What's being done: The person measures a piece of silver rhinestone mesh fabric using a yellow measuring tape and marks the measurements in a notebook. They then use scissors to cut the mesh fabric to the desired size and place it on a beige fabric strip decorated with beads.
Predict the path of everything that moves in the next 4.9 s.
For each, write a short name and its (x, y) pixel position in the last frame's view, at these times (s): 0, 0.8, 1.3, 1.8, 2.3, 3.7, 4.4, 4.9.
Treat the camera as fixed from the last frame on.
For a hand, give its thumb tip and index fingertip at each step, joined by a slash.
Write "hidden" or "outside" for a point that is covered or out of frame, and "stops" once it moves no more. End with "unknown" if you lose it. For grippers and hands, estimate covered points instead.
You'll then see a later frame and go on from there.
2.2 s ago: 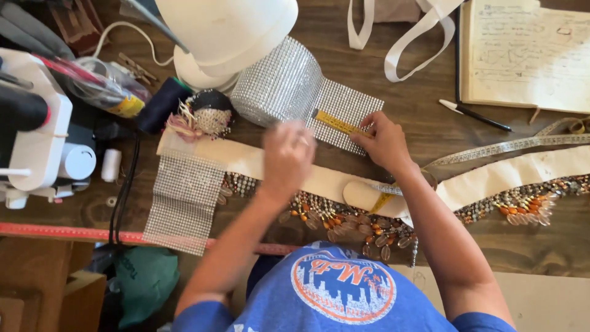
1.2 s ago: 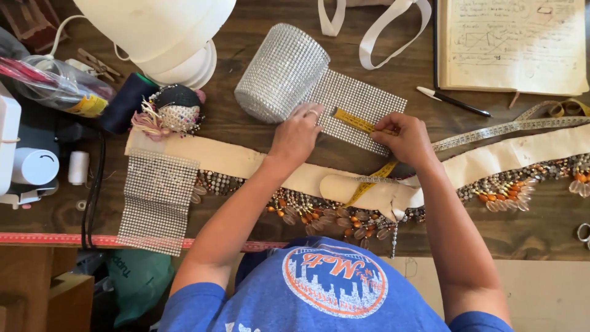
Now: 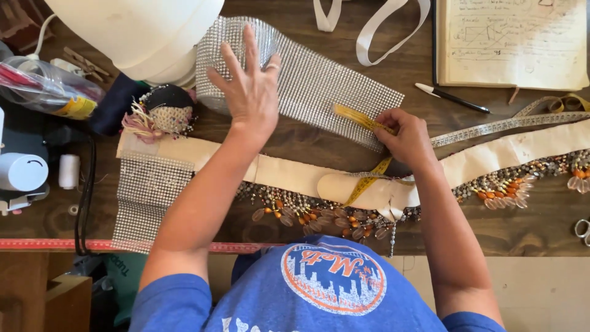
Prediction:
yellow measuring tape: (381, 169) (380, 166) (423, 147) (437, 143) (432, 145) (390, 139) (388, 143) (380, 140)
left hand: (262, 87)/(277, 56) (371, 148)/(367, 118) (386, 144)/(381, 115) (396, 139)/(398, 108) (392, 140)/(388, 109) (362, 148)/(362, 129) (362, 146)/(359, 121) (362, 137)/(350, 128)
right hand: (378, 130)/(378, 124) (376, 130)/(376, 117) (511, 115)/(522, 92) (524, 113)/(544, 79) (527, 112)/(544, 80) (397, 148)/(396, 141) (392, 149)/(396, 140) (388, 139)/(386, 132)

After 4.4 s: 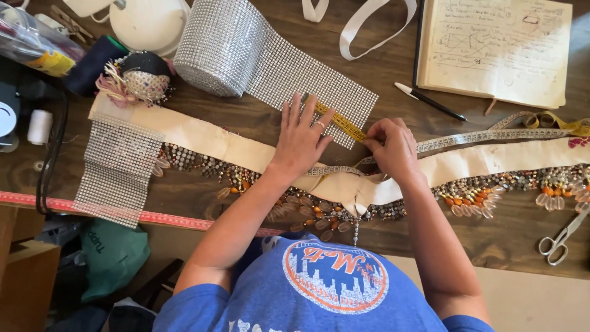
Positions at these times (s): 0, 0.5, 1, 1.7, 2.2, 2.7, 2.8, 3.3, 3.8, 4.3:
yellow measuring tape: (360, 136) (352, 133) (348, 135) (347, 137) stops
left hand: (333, 136)/(333, 111) (335, 128)/(324, 119) (305, 106)/(295, 102) (296, 111)/(291, 102) (295, 109)/(292, 97) (327, 162)/(319, 144) (320, 158)/(312, 141) (269, 119)/(278, 113) (267, 116)/(275, 112) (271, 121)/(273, 116)
right hand: (365, 144)/(369, 136) (360, 133)/(359, 126) (359, 140)/(359, 133) (359, 143)/(360, 136) (359, 144)/(361, 137) (358, 144)/(361, 137) (358, 144)/(361, 136) (360, 143)/(361, 136) (361, 144)/(363, 136) (362, 143)/(366, 134)

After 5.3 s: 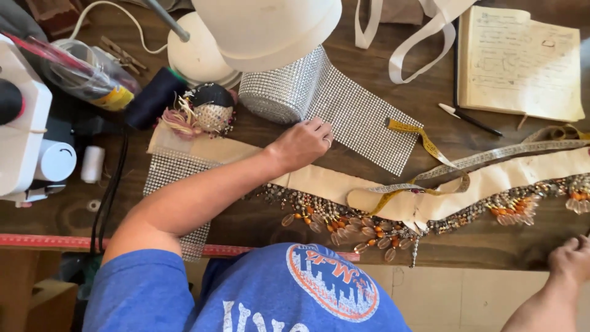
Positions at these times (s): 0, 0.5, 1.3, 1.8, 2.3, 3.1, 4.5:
metal scissors: hidden hidden (374, 243) (329, 177) (326, 168) (330, 166) (347, 129)
left hand: (317, 140)/(323, 137) (326, 141)/(329, 137) (325, 139)/(329, 138) (327, 131)/(337, 126) (328, 131)/(329, 132) (334, 132)/(334, 134) (335, 136)/(339, 132)

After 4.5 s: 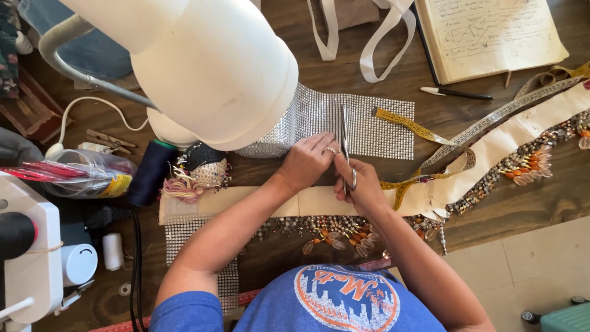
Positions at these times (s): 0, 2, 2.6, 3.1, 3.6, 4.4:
piece of silver rhinestone mesh: hidden (368, 218) (319, 282) (280, 264) (266, 271) (269, 262)
left hand: (334, 149)/(337, 144) (394, 223)/(382, 231) (317, 325)/(280, 307) (234, 286)/(228, 281) (235, 291)/(228, 275) (252, 257)/(243, 237)
right hand: (338, 150)/(335, 173) (498, 183)/(485, 170) (332, 284)/(325, 271) (296, 261)/(299, 240) (276, 256)/(281, 242) (288, 240)/(289, 230)

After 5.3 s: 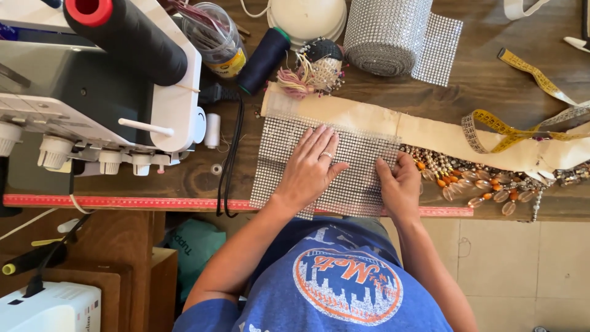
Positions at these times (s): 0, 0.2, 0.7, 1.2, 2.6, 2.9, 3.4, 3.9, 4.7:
left hand: (353, 168)/(338, 140) (353, 168)/(340, 139) (357, 169)/(345, 136) (356, 171)/(346, 136) (319, 158)/(319, 137) (310, 223)/(310, 214) (317, 223)/(318, 212) (322, 223)/(322, 212) (349, 228)/(351, 221)
right hand: (381, 159)/(385, 150) (381, 159)/(385, 151) (378, 167)/(396, 156) (381, 155)/(390, 141) (384, 170)/(391, 153) (337, 227)/(331, 218) (362, 227)/(363, 213) (384, 221)/(386, 209) (389, 220)/(388, 208)

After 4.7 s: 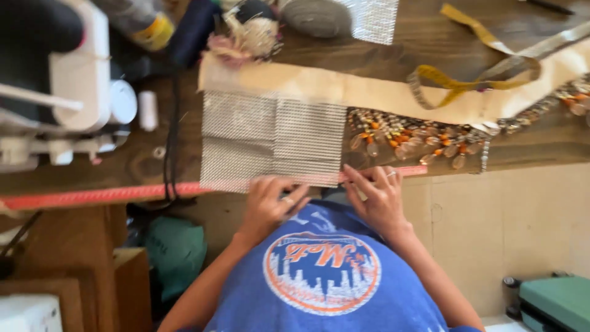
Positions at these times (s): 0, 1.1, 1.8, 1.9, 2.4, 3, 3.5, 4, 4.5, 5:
yellow measuring tape: (466, 86) (466, 86) (474, 35) (477, 61) (433, 103) (529, 123) (514, 111) (421, 116) (373, 134) (355, 128)
left hand: (307, 195)/(308, 187) (356, 187)/(342, 170) (387, 184)/(370, 178) (534, 250)/(530, 234) unknown
right hand: (348, 183)/(344, 171) (392, 138)/(392, 126) (477, 51)/(485, 47) (489, 71)/(482, 69) (469, 126)/(472, 124) outside/(587, 142) (589, 20)/(581, 21) (439, 123)/(395, 104) (385, 125)/(385, 120) (361, 111)/(355, 106)

